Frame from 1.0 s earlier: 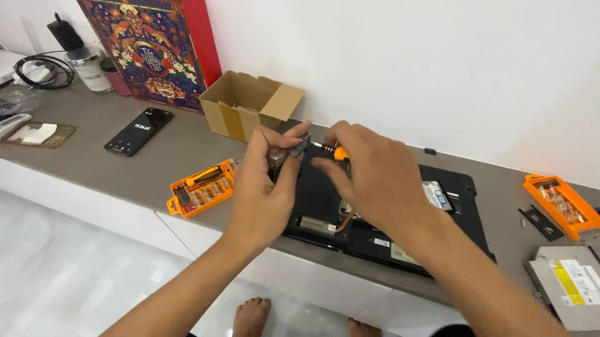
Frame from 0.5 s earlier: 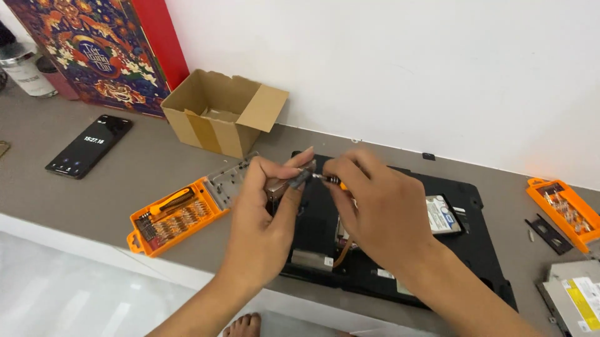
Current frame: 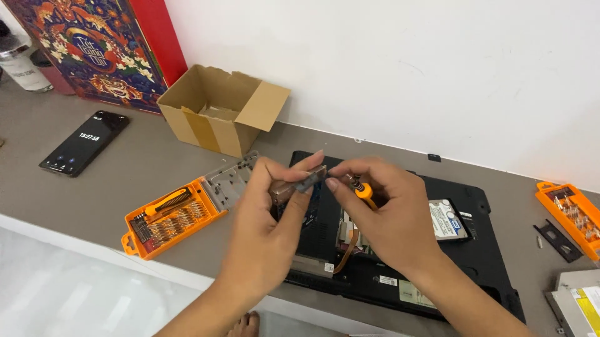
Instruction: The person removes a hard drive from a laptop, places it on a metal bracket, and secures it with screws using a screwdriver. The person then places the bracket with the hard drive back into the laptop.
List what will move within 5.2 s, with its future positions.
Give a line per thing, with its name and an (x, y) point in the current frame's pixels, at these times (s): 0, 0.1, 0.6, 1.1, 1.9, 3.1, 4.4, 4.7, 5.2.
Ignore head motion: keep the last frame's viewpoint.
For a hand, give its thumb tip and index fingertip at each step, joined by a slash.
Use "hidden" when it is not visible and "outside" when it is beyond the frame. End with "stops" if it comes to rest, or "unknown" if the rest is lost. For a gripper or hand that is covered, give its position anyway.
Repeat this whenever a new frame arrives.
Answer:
orange-handled screwdriver: (361, 189) (359, 191) (346, 205) (337, 206) (366, 206) (440, 232) (421, 226) (410, 230) (244, 293)
orange bit case with clear lid: (182, 214) (182, 214) (182, 214) (182, 214) (182, 214) (184, 210) (175, 208) (176, 209) (164, 223)
left hand: (305, 186)/(300, 187) (309, 188)/(304, 191) (313, 191)/(309, 197) (304, 194)/(303, 192) (236, 187)/(254, 161) (211, 229)/(170, 203) (197, 224)/(168, 181) (196, 227)/(169, 186) (188, 246)/(153, 221)
right hand: (332, 184)/(331, 176) (332, 184)/(330, 178) (342, 201)/(335, 186) (342, 207)/(329, 190) (348, 203)/(347, 191) (407, 231)/(407, 232) (392, 228)/(394, 227) (384, 235)/(379, 224) (227, 301)/(227, 296)

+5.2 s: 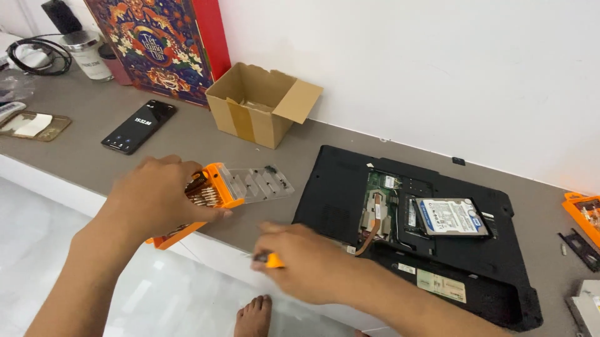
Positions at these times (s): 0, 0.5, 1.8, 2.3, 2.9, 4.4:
orange-handled screwdriver: (272, 260) (259, 256) outside (556, 281) (498, 221) (517, 227)
orange bit case with clear lid: (206, 193) (207, 194) (404, 242) (402, 253) (402, 238) (393, 201)
laptop hard drive: (451, 216) (451, 216) (451, 216) (451, 216) (453, 193) (456, 217)
left hand: (227, 213)/(197, 190) (230, 211)/(187, 197) (393, 278)/(383, 223) (394, 287)/(393, 229) (402, 273)/(396, 214) (478, 181)/(496, 161)
right hand: (257, 264)/(256, 262) (274, 255)/(258, 257) outside (512, 265)/(501, 263) (473, 211)/(463, 207) (470, 213)/(463, 203)

